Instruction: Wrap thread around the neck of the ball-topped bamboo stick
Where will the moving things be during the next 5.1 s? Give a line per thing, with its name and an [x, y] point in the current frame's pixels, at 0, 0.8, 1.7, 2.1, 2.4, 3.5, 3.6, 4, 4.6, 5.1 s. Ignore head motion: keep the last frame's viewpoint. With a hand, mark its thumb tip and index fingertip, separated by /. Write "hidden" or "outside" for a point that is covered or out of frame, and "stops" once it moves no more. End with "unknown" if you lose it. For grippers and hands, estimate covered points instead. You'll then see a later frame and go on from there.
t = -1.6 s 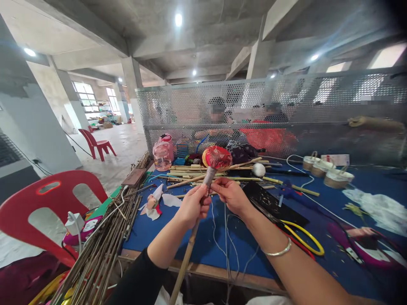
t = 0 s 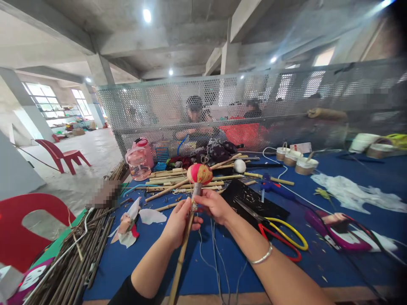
ball-topped bamboo stick: [187, 234] [188, 227] [179, 242] [184, 232] [183, 250] [180, 237] [183, 234] [181, 242] [179, 243] [183, 237]
thin grey-white thread: [214, 241] [212, 233] [215, 238] [216, 244] [217, 246] [215, 244] [216, 244] [217, 245] [217, 247] [216, 242]
left hand: [193, 199]/[194, 204] [200, 200]/[194, 205] [197, 199]/[189, 196] [198, 200]/[197, 203] [204, 205]/[194, 199] [191, 199]/[194, 201] [193, 199]/[196, 206] [195, 195]/[192, 201] [192, 194]/[190, 198] [193, 196]/[192, 203]
right hand: [193, 198]/[196, 200] [194, 194]/[193, 195] [197, 194]/[203, 198] [202, 195]/[200, 192] [194, 199]/[195, 201] [198, 196]/[199, 195] [198, 196]/[196, 196] [197, 196]/[200, 198] [196, 198]/[193, 199] [198, 197]/[195, 194]

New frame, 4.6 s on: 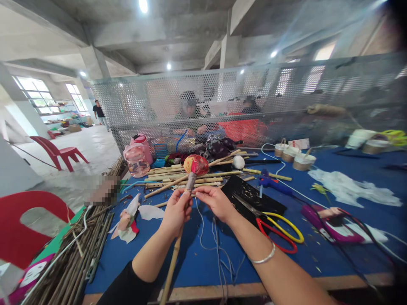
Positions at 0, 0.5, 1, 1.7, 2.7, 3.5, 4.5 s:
ball-topped bamboo stick: [179, 237] [182, 232] [180, 246] [178, 241] [176, 247] stops
thin grey-white thread: [216, 241] [214, 236] [217, 249] [218, 255] [216, 250] [217, 250] [218, 253]
left hand: [191, 190]/[189, 194] [192, 192]/[191, 198] [203, 203]/[193, 198] [194, 199]/[195, 203] [194, 196]/[188, 200] [196, 200]/[188, 198] [194, 200]/[186, 197]
right hand: [195, 194]/[192, 195] [196, 193]/[194, 190] [192, 196]/[195, 198] [197, 197]/[198, 196] [195, 194]/[201, 194] [192, 198]/[197, 200] [193, 199]/[195, 200]

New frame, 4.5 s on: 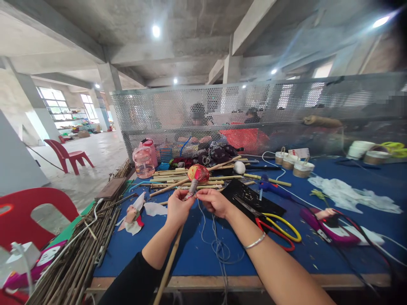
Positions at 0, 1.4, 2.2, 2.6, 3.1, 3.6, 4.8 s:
ball-topped bamboo stick: [178, 238] [178, 239] [186, 229] [180, 237] [177, 233] [180, 235] [175, 236]
thin grey-white thread: [219, 246] [217, 243] [216, 237] [214, 231] stops
left hand: [197, 196]/[190, 194] [199, 203]/[193, 200] [198, 195]/[199, 202] [198, 197]/[192, 194] [195, 191]/[188, 190] [195, 191]/[198, 197] [194, 194]/[196, 197]

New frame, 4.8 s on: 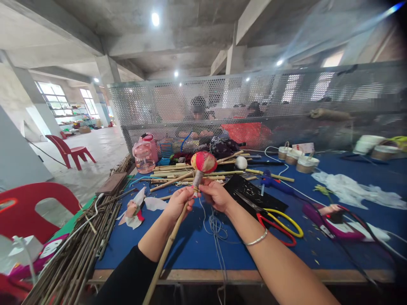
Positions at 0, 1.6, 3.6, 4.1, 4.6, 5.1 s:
ball-topped bamboo stick: [175, 230] [163, 225] [162, 233] [170, 233] [169, 231] [176, 226]
thin grey-white thread: [214, 226] [230, 232] [216, 239] [216, 240] [215, 233] [214, 232]
left hand: [195, 189]/[196, 192] [175, 180]/[172, 183] [181, 185]/[179, 186] [190, 189]/[188, 186] [189, 189]/[186, 186] [192, 186]/[192, 189]
right hand: [198, 186]/[196, 186] [229, 227]/[241, 243] [251, 302]/[238, 265] [186, 205]/[182, 187] [193, 188]/[192, 194] [196, 185]/[195, 187]

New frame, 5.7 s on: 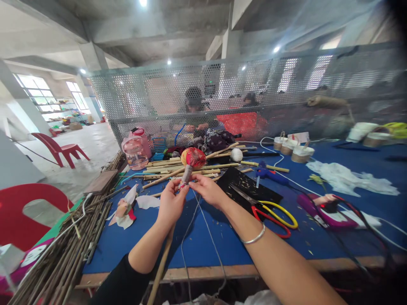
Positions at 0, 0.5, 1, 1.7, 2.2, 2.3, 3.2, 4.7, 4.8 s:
ball-topped bamboo stick: [171, 233] [167, 240] [167, 241] [181, 229] [177, 231] [177, 230] [173, 229] stops
left hand: [190, 185]/[184, 182] [190, 190]/[188, 183] [188, 191]/[188, 182] [200, 181]/[193, 179] [191, 184]/[187, 182] stops
right hand: [188, 184]/[187, 184] [186, 183]/[184, 186] [185, 189]/[184, 185] [198, 176]/[198, 180] [192, 179]/[196, 183] stops

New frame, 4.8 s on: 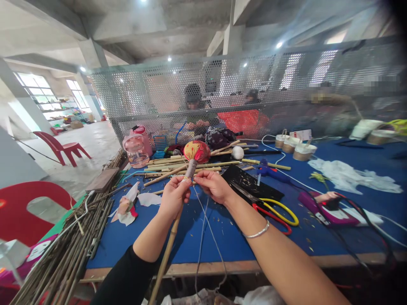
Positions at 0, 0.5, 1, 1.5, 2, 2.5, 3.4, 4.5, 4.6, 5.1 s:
left hand: [192, 179]/[188, 182] [194, 179]/[193, 183] [192, 182]/[187, 181] [192, 181]/[194, 186] [198, 187]/[192, 184] [192, 181]/[189, 181] [195, 186]/[188, 185] [196, 185]/[191, 185] [194, 185]/[188, 183] [197, 188]/[191, 185]

